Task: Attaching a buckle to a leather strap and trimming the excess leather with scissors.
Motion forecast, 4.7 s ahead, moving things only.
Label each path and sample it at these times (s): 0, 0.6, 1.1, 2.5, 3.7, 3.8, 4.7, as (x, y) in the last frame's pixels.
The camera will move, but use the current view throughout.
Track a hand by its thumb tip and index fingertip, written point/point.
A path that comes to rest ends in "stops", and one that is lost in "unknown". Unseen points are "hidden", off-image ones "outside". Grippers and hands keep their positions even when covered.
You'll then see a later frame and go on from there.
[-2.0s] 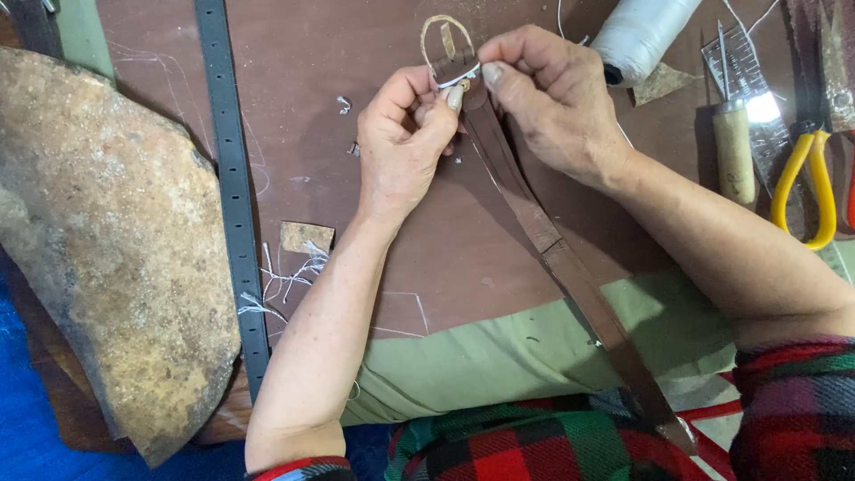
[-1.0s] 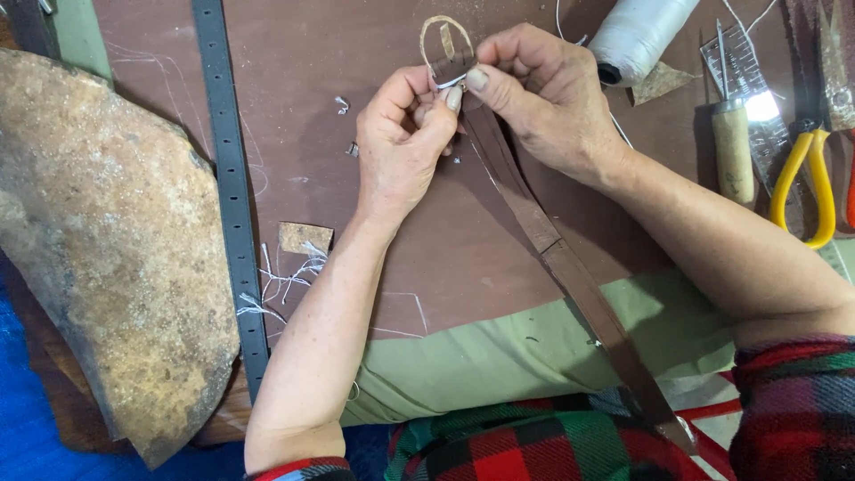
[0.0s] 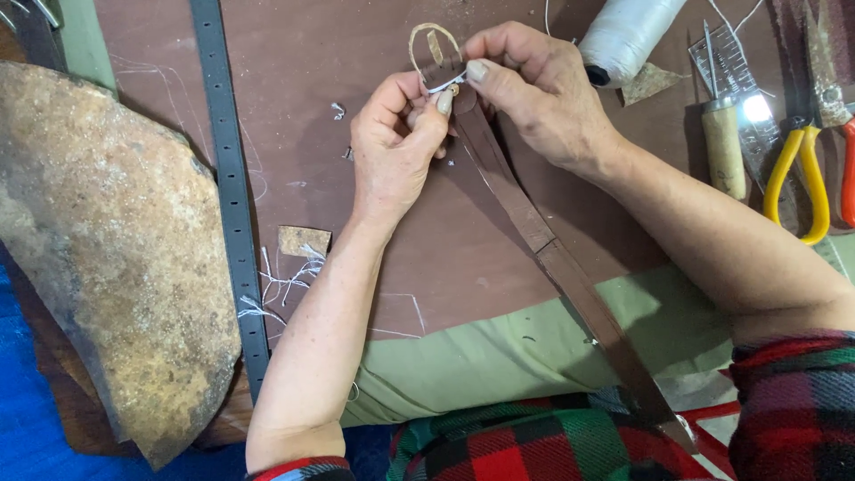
right hand: (472, 68)/(464, 63) (460, 93)/(453, 78) (461, 91)/(455, 80) (465, 92)/(463, 86) (475, 47)/(461, 72) (473, 47)/(462, 73) (465, 65)/(459, 66)

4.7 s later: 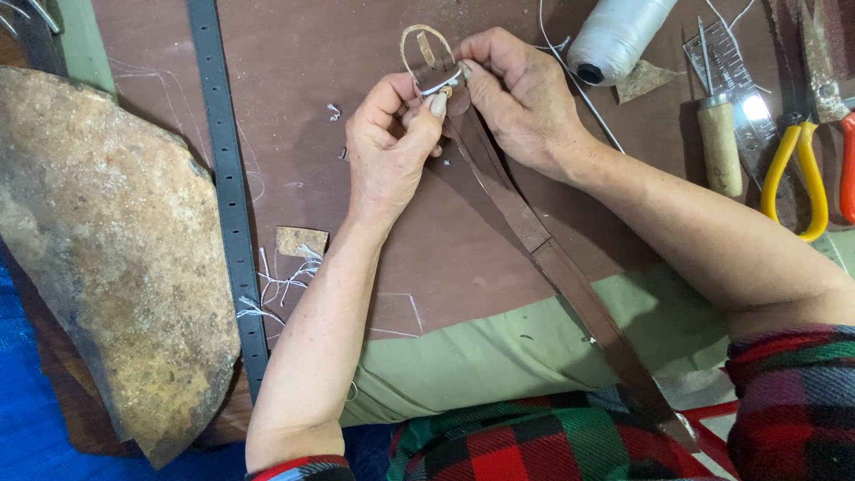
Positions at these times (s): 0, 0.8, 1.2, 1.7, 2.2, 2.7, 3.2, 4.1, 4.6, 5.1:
right hand: (458, 65)/(453, 66) (459, 66)/(452, 70) (459, 67)/(450, 71) (458, 66)/(452, 71) (490, 48)/(488, 28) (463, 77)/(456, 68) (473, 82)/(469, 77) (463, 84)/(465, 74) (490, 44)/(509, 74) (476, 50)/(471, 58)

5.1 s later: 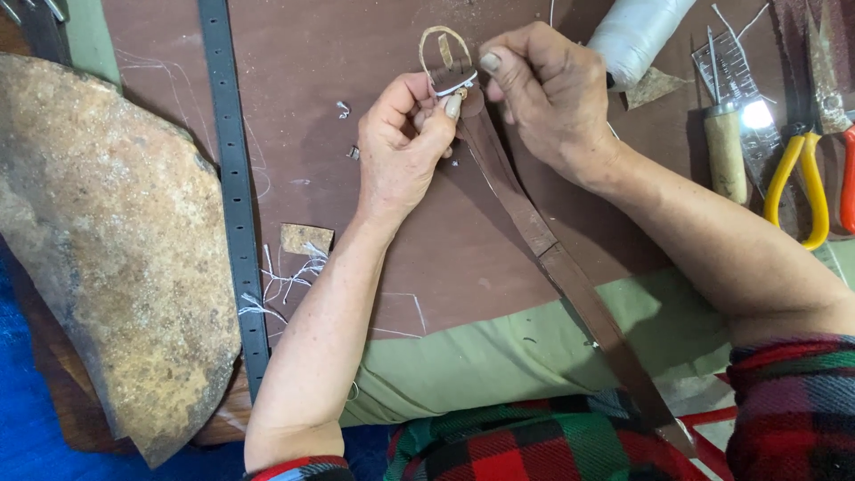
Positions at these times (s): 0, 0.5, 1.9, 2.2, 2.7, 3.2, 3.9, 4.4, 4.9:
right hand: (489, 51)/(484, 59) (465, 81)/(474, 81) (508, 73)/(478, 59) (482, 63)/(466, 60) (471, 99)/(460, 79) (473, 98)/(463, 82) stops

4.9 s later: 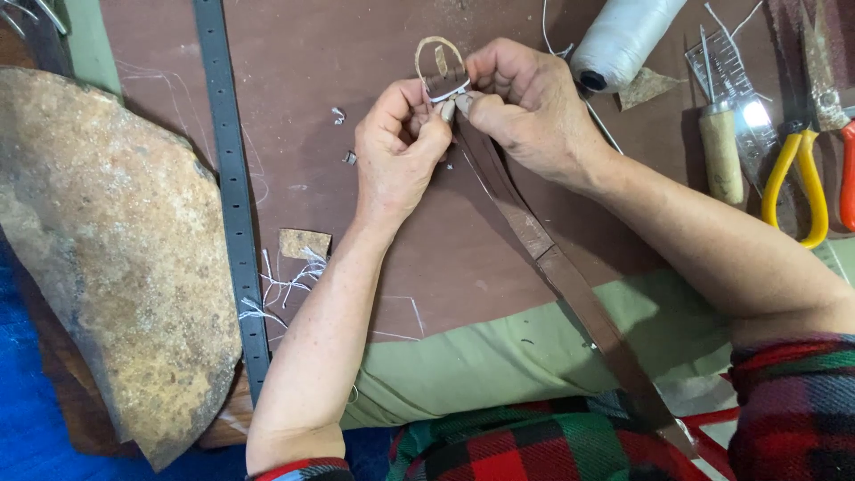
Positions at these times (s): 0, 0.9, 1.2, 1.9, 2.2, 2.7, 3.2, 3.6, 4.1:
left hand: (445, 111)/(446, 105) (444, 107)/(447, 97) (445, 106)/(447, 99) (416, 90)/(445, 96) (424, 90)/(450, 93) (409, 85)/(444, 94) (426, 95)/(448, 86) (426, 90)/(447, 86) (424, 87)/(445, 94)
right hand: (469, 104)/(454, 88) (459, 96)/(453, 86) (460, 95)/(453, 84) (463, 94)/(456, 86) stops

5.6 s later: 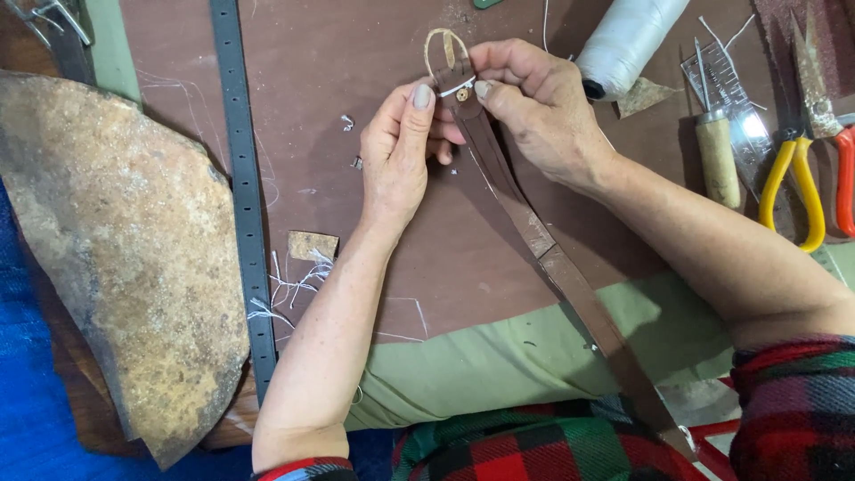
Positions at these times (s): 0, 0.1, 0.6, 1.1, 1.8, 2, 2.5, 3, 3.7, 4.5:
brown leather strap with buckle: (545, 250) (545, 250) (544, 251) (543, 254) (528, 250) (502, 235) (497, 235) (510, 235) (512, 221) (443, 196)
left hand: (425, 94)/(449, 86) (421, 92)/(449, 85) (426, 95)/(442, 88) (432, 94)/(442, 87) (401, 88)/(411, 82) (358, 76)/(364, 70) (347, 73)/(356, 71) (342, 75)/(379, 90) (453, 115)/(454, 100) (330, 88)/(351, 78)
right hand: (478, 87)/(461, 64) (479, 86)/(458, 64) (477, 91)/(456, 70) (472, 96)/(454, 84) (466, 121)/(453, 88) (465, 157)/(447, 121) (451, 182)/(441, 154) (451, 168)/(462, 155) (455, 150)/(467, 136) (452, 219)/(436, 198)

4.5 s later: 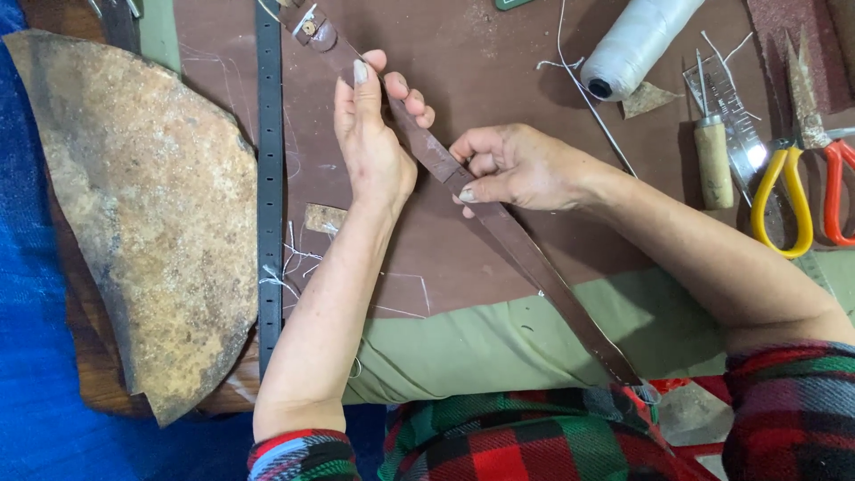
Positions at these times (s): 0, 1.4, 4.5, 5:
brown leather strap with buckle: (454, 176) (410, 155) (415, 144) (421, 153)
left hand: (360, 66)/(379, 60) (273, 51)/(294, 55) unknown
right hand: (461, 200)/(447, 179) (479, 211)/(475, 188) (758, 351)/(742, 340) (669, 306)/(674, 288)

